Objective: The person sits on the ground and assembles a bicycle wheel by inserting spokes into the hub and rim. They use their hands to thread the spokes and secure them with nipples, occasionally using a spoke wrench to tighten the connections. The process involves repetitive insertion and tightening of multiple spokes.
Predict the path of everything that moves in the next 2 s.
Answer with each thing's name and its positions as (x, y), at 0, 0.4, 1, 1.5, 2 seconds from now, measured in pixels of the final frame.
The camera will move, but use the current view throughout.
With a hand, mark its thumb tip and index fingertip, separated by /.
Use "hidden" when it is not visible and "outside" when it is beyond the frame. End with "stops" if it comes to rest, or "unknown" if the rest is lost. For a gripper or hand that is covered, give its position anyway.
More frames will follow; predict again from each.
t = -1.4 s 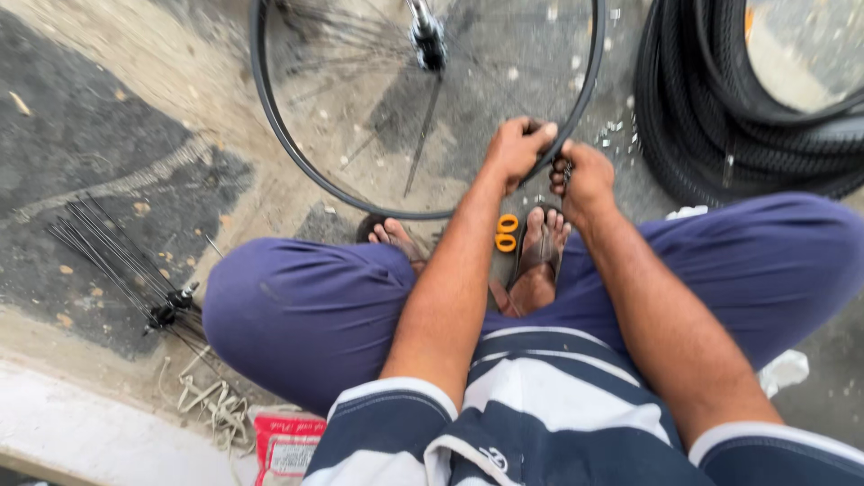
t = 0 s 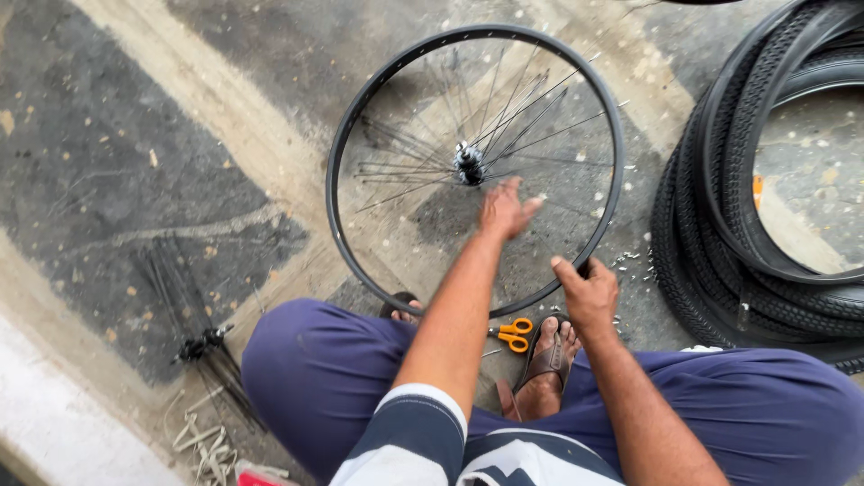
black bicycle wheel with hub and spokes: (473, 169) (462, 171) stops
left hand: (541, 199)/(517, 175) (506, 184)/(470, 149) unknown
right hand: (559, 261)/(570, 276) (557, 249)/(562, 257) (562, 237)/(574, 237) stops

